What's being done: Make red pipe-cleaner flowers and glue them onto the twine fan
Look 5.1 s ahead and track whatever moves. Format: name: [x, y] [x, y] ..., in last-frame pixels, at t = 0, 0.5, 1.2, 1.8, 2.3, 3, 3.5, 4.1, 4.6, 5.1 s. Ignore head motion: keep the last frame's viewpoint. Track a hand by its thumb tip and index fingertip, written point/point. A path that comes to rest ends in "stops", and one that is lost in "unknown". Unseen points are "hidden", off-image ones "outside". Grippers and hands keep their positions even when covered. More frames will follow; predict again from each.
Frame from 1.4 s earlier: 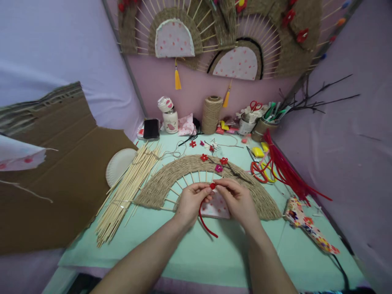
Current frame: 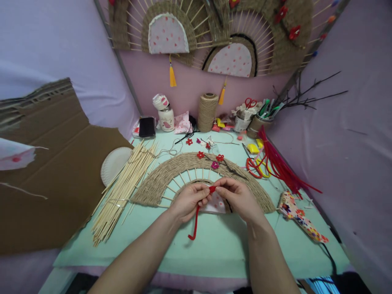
red pipe cleaner: [197, 216] [197, 217] [194, 223] [191, 227] [195, 221] [191, 227] [198, 230] [189, 232] [189, 233] [193, 228]
small red pipe-cleaner flower: [212, 189] [213, 191] [212, 191] [215, 198] [218, 201] [216, 193] [218, 195] [219, 197] [220, 203] [219, 194]
left hand: [213, 189]/[212, 194] [214, 192]/[212, 196] [213, 192]/[212, 195] [217, 198]/[212, 204] [218, 202]/[218, 203] [213, 192]/[215, 195] [215, 195]/[220, 195] [214, 196]/[220, 198] [215, 200]/[219, 205] [216, 195]/[218, 195]
right hand: [215, 187]/[215, 187] [217, 190]/[216, 190] [218, 188]/[217, 194] [218, 197]/[215, 195] [220, 200]/[219, 199] [220, 192]/[217, 192] [223, 193]/[219, 196] [223, 196]/[220, 198] [223, 200]/[222, 204] [226, 195]/[222, 189]

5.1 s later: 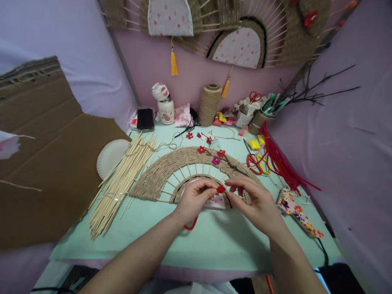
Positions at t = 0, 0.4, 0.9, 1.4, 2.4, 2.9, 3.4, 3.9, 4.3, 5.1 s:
red pipe cleaner: [194, 223] [200, 218] [199, 219] [192, 230] [195, 220] [193, 221] [192, 224] [193, 223] [195, 220] [208, 212]
small red pipe-cleaner flower: [221, 189] [218, 187] [216, 185] [218, 190] [217, 188] [218, 191] [218, 193] [217, 195] [219, 189] [217, 183]
left hand: [218, 190]/[220, 191] [217, 189]/[218, 185] [214, 186]/[217, 186] [214, 188]/[217, 190] [219, 189]/[217, 194] [221, 191]/[218, 195] [221, 193]/[219, 198] [221, 194]/[218, 199] [221, 190]/[218, 194] [217, 187]/[214, 181]
right hand: [228, 191]/[225, 185] [222, 189]/[218, 186] [228, 187]/[224, 182] [224, 190]/[218, 189] [219, 185]/[216, 186] [219, 189]/[220, 191] [218, 191]/[221, 193] [218, 192]/[220, 194] [222, 187]/[219, 187] [222, 184]/[216, 180]

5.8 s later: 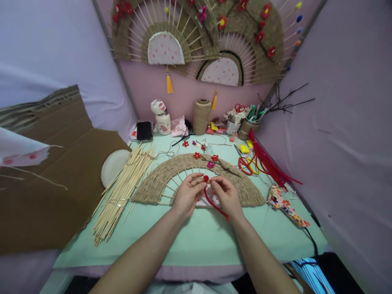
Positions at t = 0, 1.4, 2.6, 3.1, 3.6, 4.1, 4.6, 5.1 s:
red pipe cleaner: [210, 202] [218, 226] [220, 222] [220, 222] [226, 212] [217, 208] [203, 204] [200, 214]
small red pipe-cleaner flower: [206, 179] [209, 184] [207, 187] [207, 187] [210, 190] [212, 182] [209, 183] [210, 184]
left hand: [207, 183]/[202, 175] [213, 188]/[209, 179] [211, 190]/[209, 186] [209, 191]/[210, 186] [211, 193]/[213, 188] [212, 187]/[208, 179] [214, 186]/[211, 188] [213, 187]/[209, 192]
right hand: [212, 181]/[210, 181] [213, 186]/[212, 189] [211, 193]/[208, 193] [214, 191]/[211, 193] [213, 189]/[216, 195] [214, 183]/[215, 188] [213, 186]/[213, 190] [215, 187]/[214, 192]

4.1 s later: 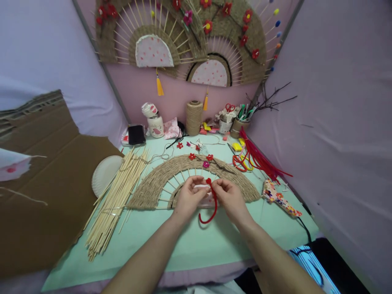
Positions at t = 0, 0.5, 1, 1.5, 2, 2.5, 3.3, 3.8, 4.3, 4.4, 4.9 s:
red pipe cleaner: [216, 207] [201, 204] [199, 214] [201, 221] [200, 220] hidden hidden hidden hidden hidden [198, 215]
small red pipe-cleaner flower: [209, 181] [206, 183] [207, 184] [208, 187] [211, 191] [213, 186] [212, 187] [214, 188] [212, 188] stops
left hand: [209, 187]/[205, 179] [211, 186]/[208, 188] [210, 186]/[206, 192] [210, 191]/[204, 194] [212, 194]/[209, 197] [212, 189]/[214, 193] [210, 190]/[213, 188] [210, 190]/[214, 190] [207, 189]/[212, 190] stops
right hand: [211, 183]/[212, 188] [210, 186]/[210, 190] [212, 186]/[211, 191] [213, 188]/[209, 190] [215, 190]/[212, 192] [217, 189]/[214, 187] [214, 189]/[214, 188] [216, 185]/[214, 187] [213, 187]/[212, 190] [212, 187]/[212, 190] [214, 186]/[210, 178]

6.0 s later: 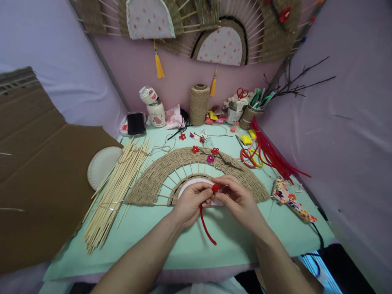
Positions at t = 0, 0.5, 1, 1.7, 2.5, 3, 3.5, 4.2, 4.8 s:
red pipe cleaner: [202, 218] [200, 222] [198, 223] [203, 220] [201, 204] [199, 191] [198, 190] [195, 220] [195, 208]
small red pipe-cleaner flower: [215, 188] [214, 188] [210, 184] [212, 182] [200, 175] [198, 174] [197, 173] [207, 181] [206, 178]
small red-handled scissors: [242, 95] [242, 95] [242, 95] [242, 95] [242, 95] [242, 95] [234, 127] [217, 198] [228, 207]
left hand: [215, 189]/[215, 190] [215, 188]/[213, 195] [212, 186]/[211, 193] [213, 188]/[215, 187] [202, 179]/[201, 177] [198, 177]/[198, 178] [197, 176]/[197, 176] [209, 186]/[210, 186] [206, 183]/[206, 180]
right hand: [216, 191]/[211, 181] [218, 188]/[208, 184] [221, 181]/[213, 173] [219, 178]/[215, 177] [271, 115]/[266, 118] [254, 99]/[252, 98] unknown

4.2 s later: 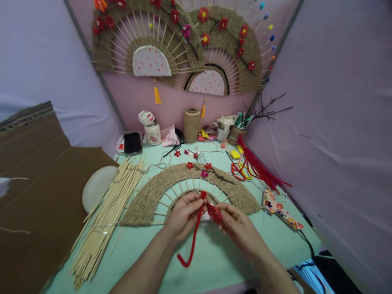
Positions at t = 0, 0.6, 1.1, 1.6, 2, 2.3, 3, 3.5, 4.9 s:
red pipe cleaner: [195, 234] [193, 221] [195, 229] [196, 232] [198, 236] [196, 238] [171, 155] [179, 157] [179, 157]
small red pipe-cleaner flower: [203, 195] [202, 193] [211, 199] [209, 200] [209, 206] [209, 205] [221, 174] [226, 171] [204, 192]
small red-handled scissors: [213, 212] [224, 221] [216, 223] [217, 224] [220, 227] [221, 230] [227, 217] [236, 227] hidden
left hand: [205, 200]/[206, 200] [203, 198]/[202, 194] [207, 202]/[201, 199] [208, 207]/[198, 200] [209, 209]/[199, 201] [211, 213]/[201, 204] [179, 159]/[181, 159] [219, 173]/[226, 177] [202, 193]/[199, 187]
right hand: [218, 209]/[211, 209] [218, 225]/[220, 214] [211, 228]/[214, 218] [211, 228]/[216, 225] [214, 233]/[221, 228] [214, 238]/[220, 230] [222, 217]/[229, 216] [233, 231]/[237, 227] [210, 233]/[204, 233]

